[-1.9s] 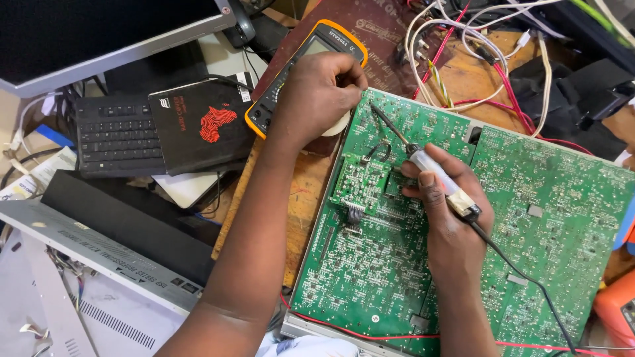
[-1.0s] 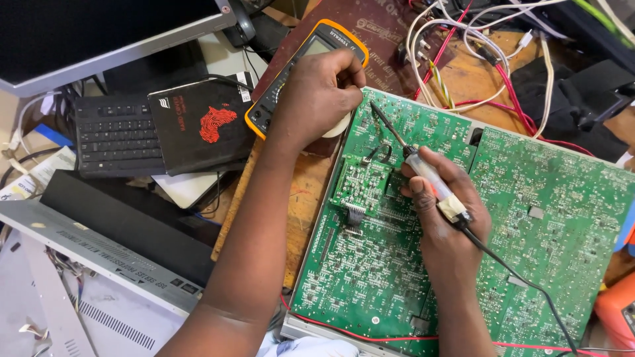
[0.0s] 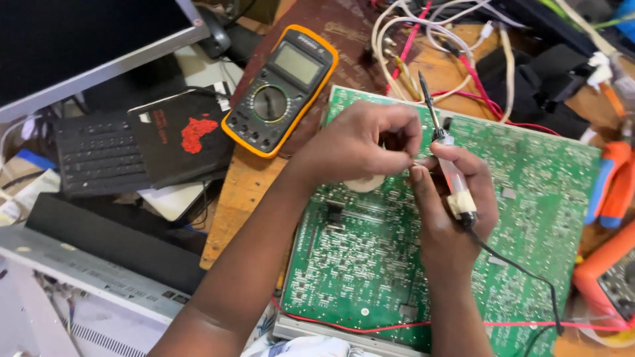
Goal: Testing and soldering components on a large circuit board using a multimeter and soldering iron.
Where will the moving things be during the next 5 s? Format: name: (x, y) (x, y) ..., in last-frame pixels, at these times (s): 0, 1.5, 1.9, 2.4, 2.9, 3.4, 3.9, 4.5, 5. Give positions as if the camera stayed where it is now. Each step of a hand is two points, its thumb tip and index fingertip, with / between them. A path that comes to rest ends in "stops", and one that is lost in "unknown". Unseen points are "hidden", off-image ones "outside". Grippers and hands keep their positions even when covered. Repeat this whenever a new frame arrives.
soldering iron with taped handle: (446, 159) (468, 177) (462, 182) stops
left hand: (404, 159)/(410, 158) (378, 103)/(384, 110) (384, 104)/(385, 107) (383, 103)/(382, 112) (379, 106)/(380, 115) stops
right hand: (417, 170)/(440, 151) (462, 179)/(468, 160) (457, 179)/(463, 165) (449, 186)/(451, 167) (449, 185)/(451, 167) (452, 185)/(454, 167) (450, 184)/(450, 168) (451, 186)/(452, 168) (452, 184)/(455, 167)

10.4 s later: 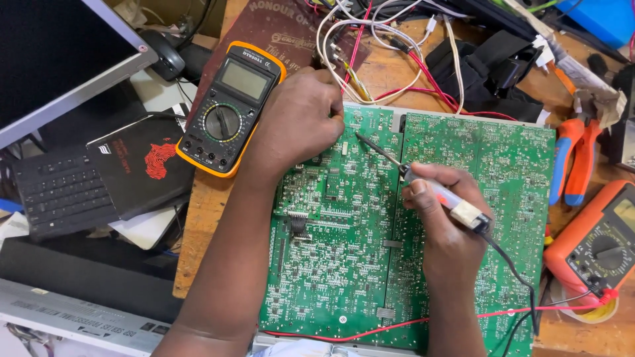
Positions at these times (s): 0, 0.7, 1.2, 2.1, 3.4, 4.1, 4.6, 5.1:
soldering iron with taped handle: (425, 185) (422, 187) (431, 183) (432, 181) (431, 181) (444, 179) (454, 182) (452, 183)
right hand: (415, 184)/(417, 171) (410, 187)/(413, 175) (422, 181)/(423, 171) (432, 174)/(423, 163) (430, 176)/(422, 164) (445, 177)/(440, 165) (457, 174)/(454, 169) (456, 174)/(448, 170)

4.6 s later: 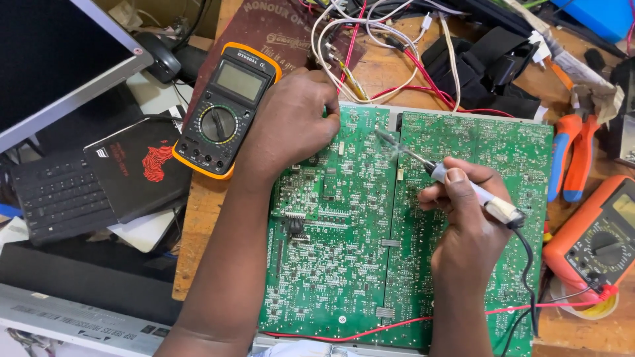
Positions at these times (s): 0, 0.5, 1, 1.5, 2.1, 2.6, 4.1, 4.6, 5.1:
soldering iron with taped handle: (451, 180) (450, 181) (449, 182) (449, 182) (459, 177) (461, 177) (468, 172) stops
right hand: (454, 172)/(451, 167) (453, 172)/(445, 168) (452, 173)/(445, 169) (452, 173)/(445, 169) (465, 169)/(460, 159) (466, 170)/(462, 162) (466, 167)/(461, 156) (469, 169)/(465, 158) (472, 171)/(465, 159)

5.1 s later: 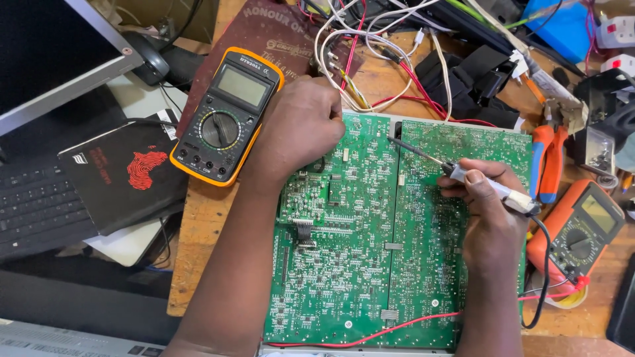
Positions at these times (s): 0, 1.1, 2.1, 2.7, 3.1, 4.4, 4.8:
soldering iron with taped handle: (469, 178) (463, 182) (452, 183) (453, 184) (454, 185) (456, 186) (465, 183)
right hand: (472, 176)/(463, 165) (458, 181)/(458, 173) (444, 185)/(447, 177) (445, 186)/(446, 178) (447, 188)/(449, 179) (448, 187)/(448, 177) (465, 185)/(460, 173)

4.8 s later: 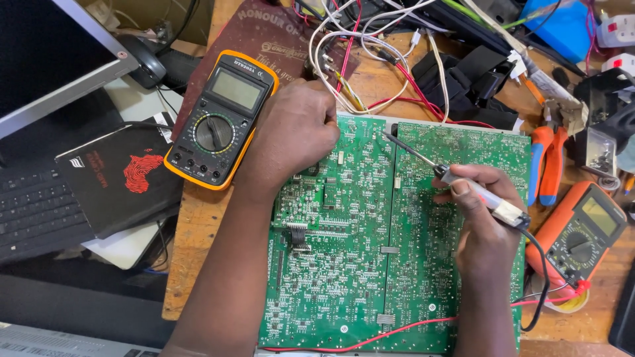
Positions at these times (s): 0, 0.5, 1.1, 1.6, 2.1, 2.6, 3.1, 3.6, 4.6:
right hand: (459, 185)/(455, 173) (445, 182)/(443, 171) (439, 184)/(442, 173) (440, 186)/(442, 174) (441, 186)/(443, 173) (443, 186)/(452, 170) stops

